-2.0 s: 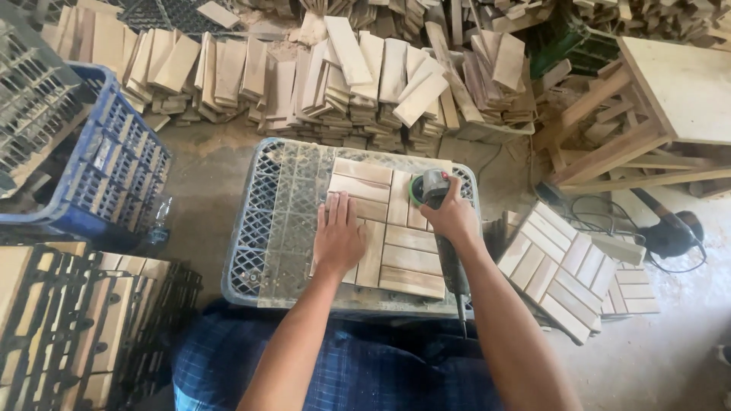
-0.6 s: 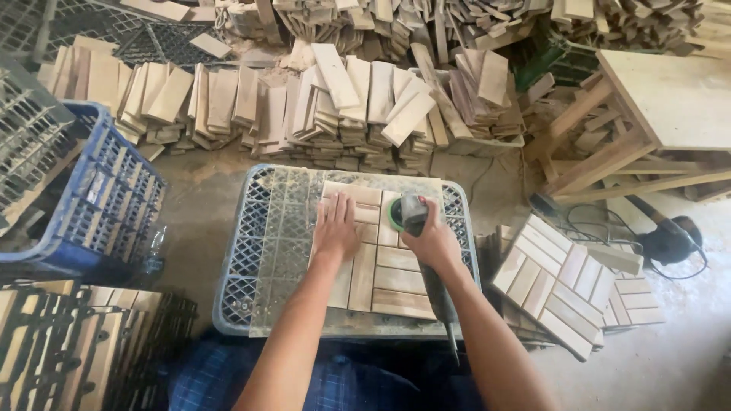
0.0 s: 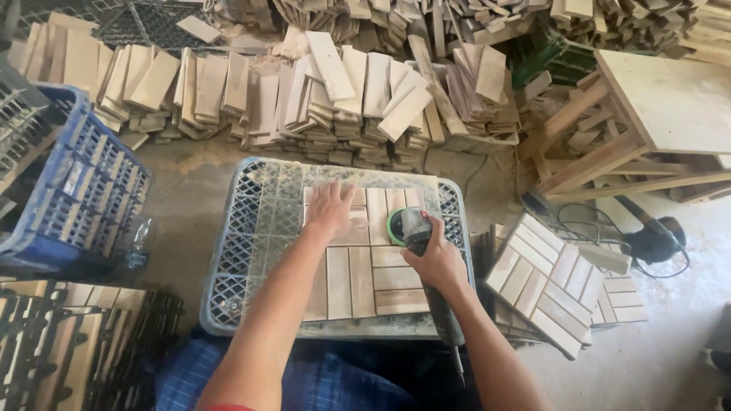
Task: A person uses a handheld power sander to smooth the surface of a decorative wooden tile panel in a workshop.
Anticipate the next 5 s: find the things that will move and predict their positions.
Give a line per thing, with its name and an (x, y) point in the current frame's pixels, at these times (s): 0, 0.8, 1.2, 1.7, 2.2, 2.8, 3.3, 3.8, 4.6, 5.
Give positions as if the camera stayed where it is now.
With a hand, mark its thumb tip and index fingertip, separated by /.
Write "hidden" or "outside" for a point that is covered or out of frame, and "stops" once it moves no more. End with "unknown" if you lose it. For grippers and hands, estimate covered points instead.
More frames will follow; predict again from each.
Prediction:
handheld power sander with green disc: (427, 267) (423, 272) (441, 272) (442, 278) (447, 265) (448, 251) (448, 262) (402, 248) (406, 229) (402, 222)
left hand: (359, 220)/(355, 185) (345, 234)/(301, 221) (345, 248)/(329, 220) stops
right hand: (404, 251)/(426, 221) (396, 255)/(420, 225) (419, 254)/(442, 223) (417, 260)/(442, 229) (422, 243)/(451, 216) (428, 233)/(454, 206) (427, 242)/(453, 216) (377, 238)/(401, 202) (379, 216)/(405, 187) (376, 206)/(401, 175)

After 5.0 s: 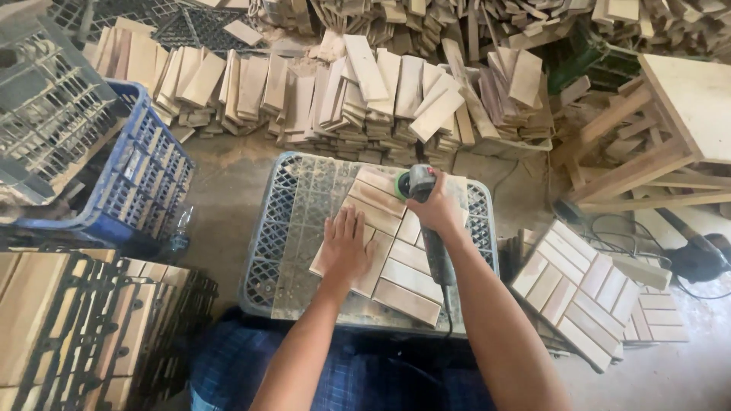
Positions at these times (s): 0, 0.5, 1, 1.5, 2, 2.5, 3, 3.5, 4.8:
handheld power sander with green disc: (431, 219) (469, 241) (475, 263) (462, 285) (461, 280) (455, 268) (458, 283) (450, 298) (436, 233)
left hand: (375, 243)/(361, 215) (376, 244)/(362, 214) (372, 241)/(362, 214) (388, 222)/(389, 192) (393, 208)/(387, 179) (370, 212)/(344, 194) (367, 234)/(345, 210) (372, 245)/(357, 217) (364, 237)/(357, 217)
right hand: (406, 202)/(432, 173) (447, 219)/(474, 196) (454, 243)/(482, 217) (438, 268)/(461, 235) (437, 262)/(461, 234) (432, 248)/(457, 221) (431, 266)/(456, 233) (423, 281)/(446, 247) (412, 216)/(436, 188)

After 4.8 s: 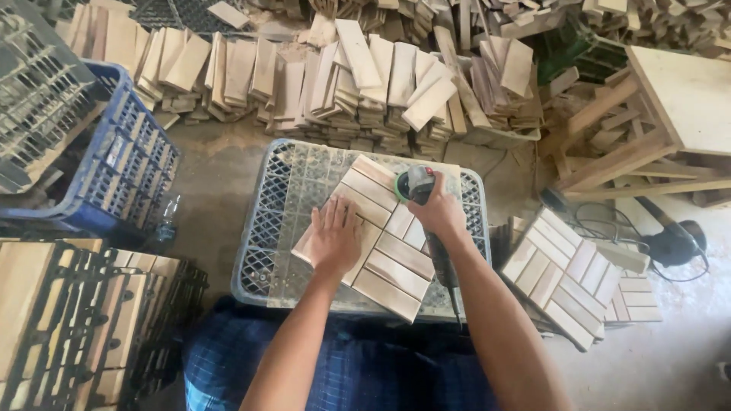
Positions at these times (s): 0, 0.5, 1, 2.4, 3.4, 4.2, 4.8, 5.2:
handheld power sander with green disc: (431, 221) (446, 243) (435, 228) (448, 281) (431, 247) (426, 231) (427, 214) (425, 233)
right hand: (407, 205)/(431, 176) (418, 228)/(441, 196) (410, 212)/(434, 183) (421, 267)/(444, 232) (405, 235)/(425, 201) (400, 219)/(422, 187) (402, 200)/(426, 168) (399, 218)/(422, 187)

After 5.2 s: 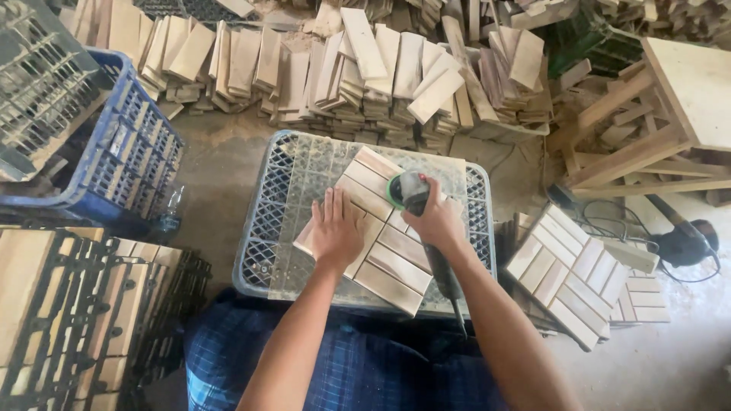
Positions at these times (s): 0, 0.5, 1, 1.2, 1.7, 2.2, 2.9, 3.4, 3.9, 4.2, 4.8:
handheld power sander with green disc: (427, 228) (453, 258) (467, 258) (443, 268) (451, 273) (458, 255) (441, 241) (451, 261) (445, 269) (476, 256) (450, 238)
left hand: (361, 220)/(345, 195) (359, 219)/(345, 193) (363, 221)/(345, 193) (362, 221)/(345, 193) (391, 196)/(397, 170) (376, 170)/(372, 165) (349, 210)/(334, 215) (374, 224)/(358, 198) stops
right hand: (401, 213)/(425, 181) (427, 243)/(449, 210) (445, 240)/(469, 211) (420, 253)/(442, 219) (425, 259)/(446, 225) (436, 238)/(460, 209) (419, 224)/(443, 193) (429, 242)/(452, 212) (420, 251)/(443, 220) (457, 236)/(484, 211) (427, 219)/(453, 190)

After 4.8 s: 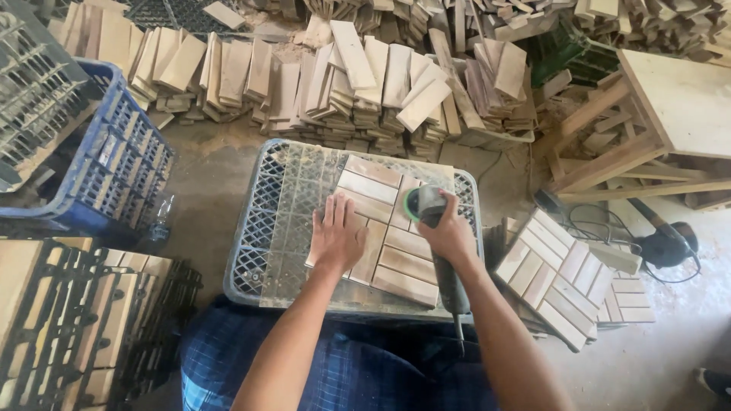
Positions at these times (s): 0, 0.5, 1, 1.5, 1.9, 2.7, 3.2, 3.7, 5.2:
handheld power sander with green disc: (440, 243) (436, 223) (432, 210) (456, 236) (457, 250) (461, 275) (471, 271) (454, 263) (442, 291)
left hand: (366, 231)/(350, 203) (367, 231)/(351, 204) (366, 230)/(349, 203) (366, 231)/(352, 204) (366, 230)/(350, 203) (363, 231)/(353, 203) (386, 199)/(388, 170) (367, 209)/(351, 179) (359, 228)/(351, 202)
right hand: (416, 225)/(441, 196) (414, 205)/(438, 179) (409, 195)/(432, 168) (433, 215)/(458, 190) (437, 232)/(462, 204) (438, 256)/(465, 228) (448, 251)/(477, 227) (433, 243)/(457, 217) (416, 276)/(436, 241)

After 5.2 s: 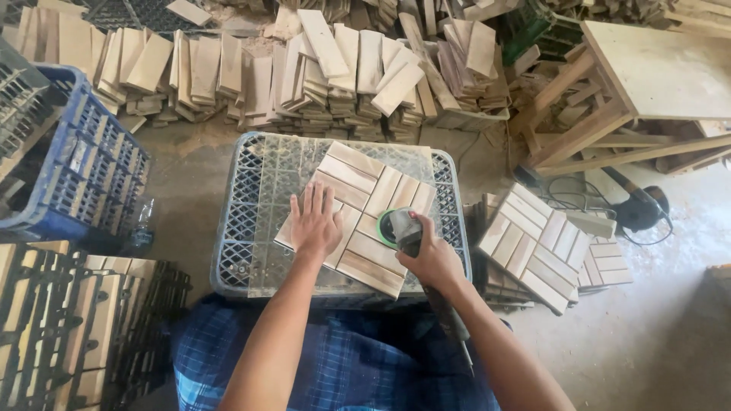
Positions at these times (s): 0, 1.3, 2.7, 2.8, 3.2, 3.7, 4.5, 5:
handheld power sander with green disc: (425, 267) (417, 213) (417, 249) (424, 244) (423, 258) (438, 262) (436, 239) (421, 240)
left hand: (340, 214)/(331, 189) (342, 212)/(331, 190) (338, 212)/(330, 190) (337, 212)/(330, 189) (338, 211)/(330, 188) (349, 203)/(339, 180) (348, 168)/(343, 159) (322, 194)/(301, 198)
right hand: (398, 255)/(415, 220) (394, 197)/(415, 169) (387, 238)/(403, 203) (399, 231)/(417, 199) (397, 247)/(416, 212) (411, 248)/(433, 216) (409, 225)/(431, 196) (397, 226)/(414, 193)

